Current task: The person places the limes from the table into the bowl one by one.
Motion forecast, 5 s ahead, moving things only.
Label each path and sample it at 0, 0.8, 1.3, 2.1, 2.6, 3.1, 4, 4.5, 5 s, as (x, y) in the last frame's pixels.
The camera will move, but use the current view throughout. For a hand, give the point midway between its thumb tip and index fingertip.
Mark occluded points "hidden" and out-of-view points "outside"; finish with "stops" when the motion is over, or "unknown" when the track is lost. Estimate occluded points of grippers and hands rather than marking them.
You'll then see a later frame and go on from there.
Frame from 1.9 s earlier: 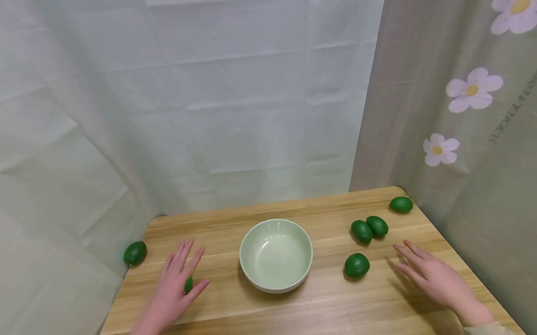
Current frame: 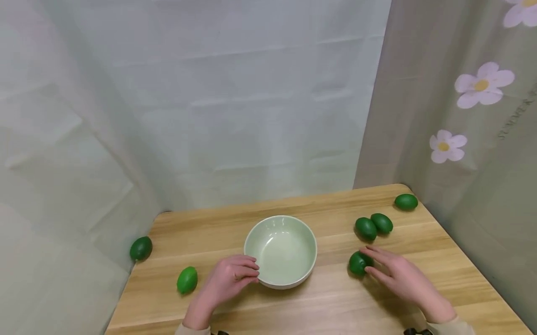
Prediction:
dark green lime: (360, 264) (360, 264) (360, 264) (360, 264) (360, 264) (360, 264) (360, 263) (350, 250) (317, 241)
right hand: (354, 260) (350, 260) (348, 263) (346, 265) (345, 265) (345, 266) (345, 266) (335, 252) (302, 244)

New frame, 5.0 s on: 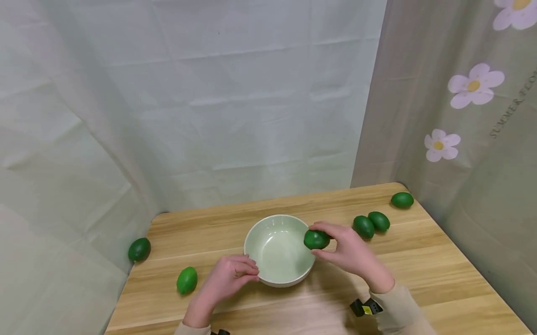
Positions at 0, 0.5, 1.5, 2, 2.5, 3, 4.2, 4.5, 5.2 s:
dark green lime: (316, 239) (302, 245) (294, 246) (290, 248) (288, 250) (286, 253) (276, 253) (273, 252) (269, 248)
right hand: (302, 242) (287, 247) (278, 250) (275, 251) (273, 254) (271, 258) (261, 258) (259, 257) (255, 254)

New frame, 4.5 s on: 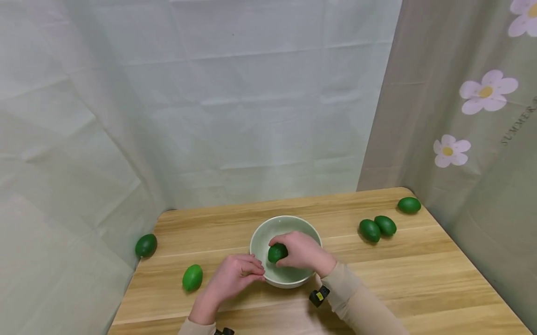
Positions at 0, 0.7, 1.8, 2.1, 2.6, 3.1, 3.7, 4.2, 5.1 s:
right hand: (264, 257) (260, 254) (258, 253) (258, 252) (257, 250) (257, 250) (260, 249) (259, 249) (298, 228)

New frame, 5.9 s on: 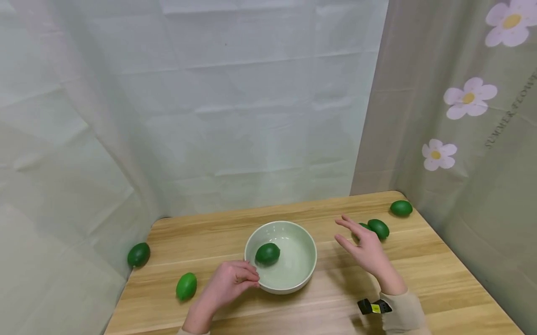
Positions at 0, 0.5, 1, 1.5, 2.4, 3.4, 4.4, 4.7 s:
right hand: (328, 229) (344, 228) (346, 232) (348, 230) (350, 228) (349, 232) stops

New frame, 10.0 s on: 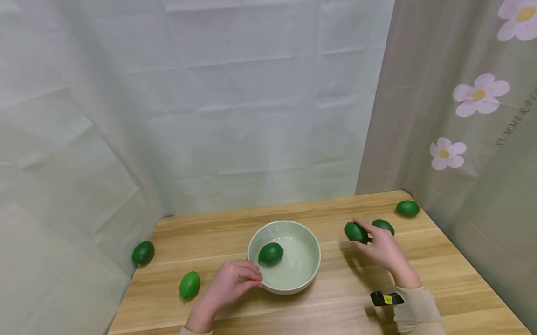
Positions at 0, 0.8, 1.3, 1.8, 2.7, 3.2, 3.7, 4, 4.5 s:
dark green lime: (357, 233) (348, 230) (345, 230) (337, 232) (300, 240) (298, 241) (296, 243) (296, 244) (295, 247)
right hand: (344, 231) (338, 230) (334, 232) (326, 234) (287, 243) stops

